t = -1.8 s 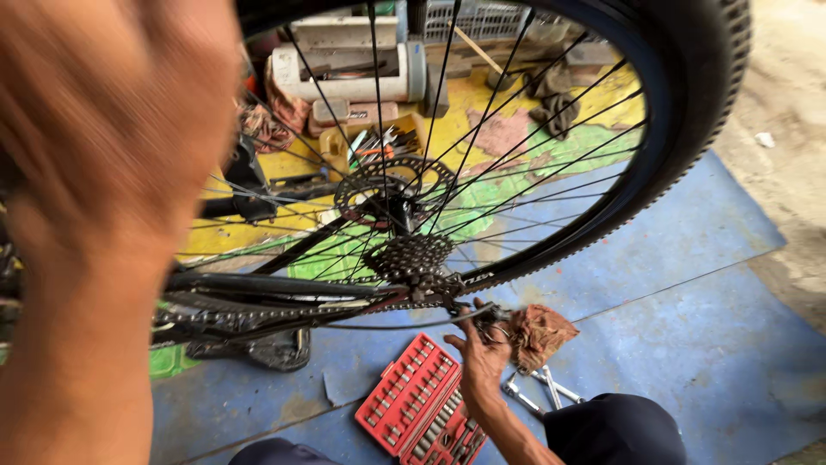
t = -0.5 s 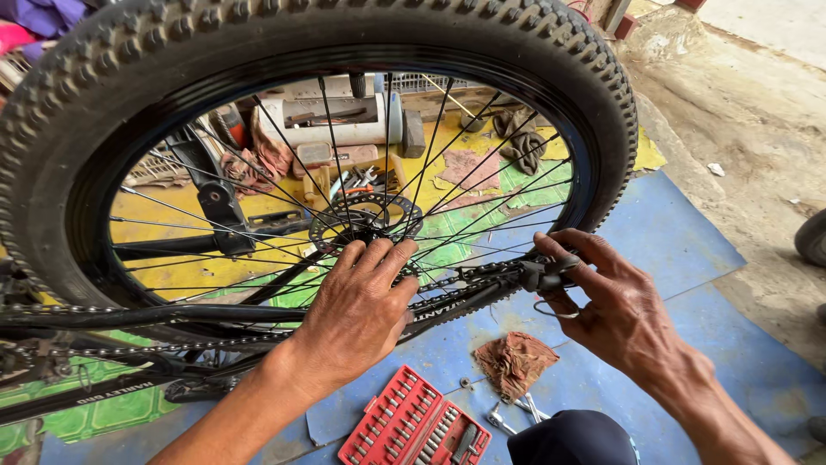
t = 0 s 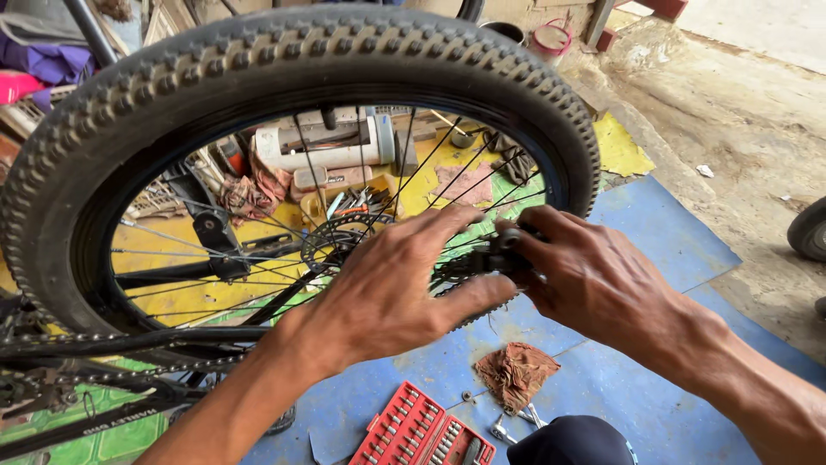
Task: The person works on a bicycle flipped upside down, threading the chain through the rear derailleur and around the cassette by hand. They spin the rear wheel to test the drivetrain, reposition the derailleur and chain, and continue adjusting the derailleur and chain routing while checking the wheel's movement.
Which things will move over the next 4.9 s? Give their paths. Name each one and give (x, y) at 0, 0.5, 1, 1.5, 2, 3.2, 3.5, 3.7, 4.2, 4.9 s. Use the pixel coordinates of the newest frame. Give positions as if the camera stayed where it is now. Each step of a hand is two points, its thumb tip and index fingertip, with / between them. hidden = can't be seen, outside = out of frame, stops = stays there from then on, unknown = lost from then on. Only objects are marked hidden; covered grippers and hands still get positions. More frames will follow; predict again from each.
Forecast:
black rear derailleur: (510, 258) (520, 257) (497, 273) (508, 283) (510, 312) (469, 327) (472, 329) (464, 332) (458, 336) (454, 322)
metal bicycle chain: (206, 346) (221, 359) (226, 359) (222, 350) (222, 330) (205, 342) (222, 336) (209, 337) (199, 337) (179, 329)
left hand: (505, 289)/(479, 210) (524, 245)/(508, 241) (474, 214)/(483, 247) (427, 303)/(422, 276) (441, 298)/(431, 282) (446, 318)/(418, 298) (454, 320)/(423, 296) (457, 316)/(426, 291) (458, 293)/(435, 280) (440, 295)/(434, 285)
right hand: (527, 279)/(500, 235) (509, 275)/(503, 211) (513, 294)/(496, 228) (515, 302)/(509, 224) (494, 337)/(522, 264) (479, 386)/(475, 306) (461, 356)/(468, 320) (466, 348)/(465, 329) (470, 345)/(466, 332) (473, 336)/(465, 327)

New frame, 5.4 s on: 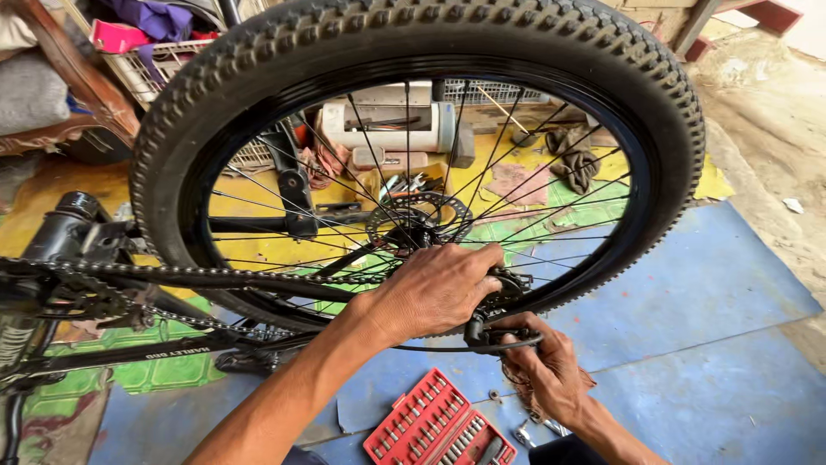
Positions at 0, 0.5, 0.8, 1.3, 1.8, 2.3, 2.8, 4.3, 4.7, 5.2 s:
black rear derailleur: (493, 325) (501, 327) (494, 329) (492, 331) (531, 353) (527, 354) (525, 353) (500, 324) (494, 328) (496, 317)
metal bicycle chain: (271, 275) (280, 269) (274, 276) (275, 287) (282, 284) (289, 286) (286, 284) (289, 274) stops
left hand: (498, 285)/(485, 272) (526, 286)/(518, 270) (521, 292)/(508, 274) (518, 300)/(501, 283) (517, 325)/(514, 321) (529, 333)/(529, 330) (529, 350)/(528, 333) (452, 340)/(444, 327) (485, 350)/(487, 346) (502, 339)/(499, 337)
right hand: (508, 340)/(497, 332) (508, 335)/(498, 321) (508, 339)/(494, 328) (547, 357)/(544, 315) (520, 376)/(524, 349) (524, 342)/(511, 357) (520, 335)/(506, 341) (534, 312)/(533, 310) (543, 312)/(533, 311) (523, 315)/(523, 249)

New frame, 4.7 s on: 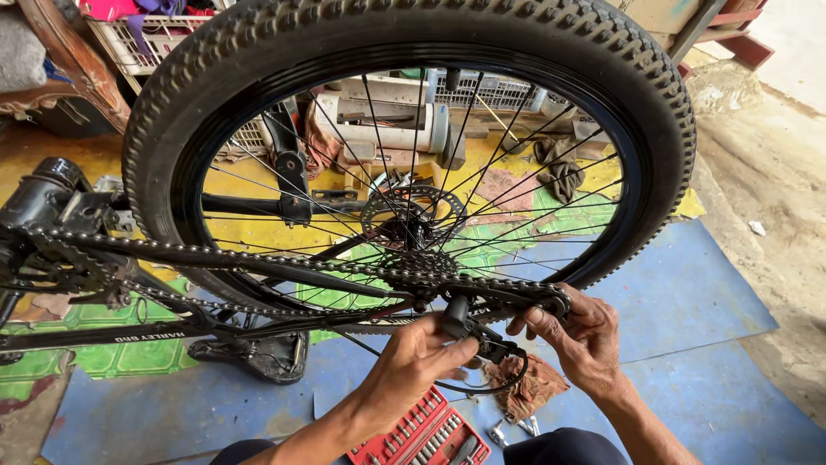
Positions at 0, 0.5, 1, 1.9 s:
left hand: (471, 343)/(472, 340) (487, 334)/(483, 333) (490, 331)/(475, 327) (446, 341)/(438, 338)
right hand: (528, 310)/(518, 309) (510, 310)/(514, 247) (484, 304)/(491, 280) (487, 289)/(502, 273)

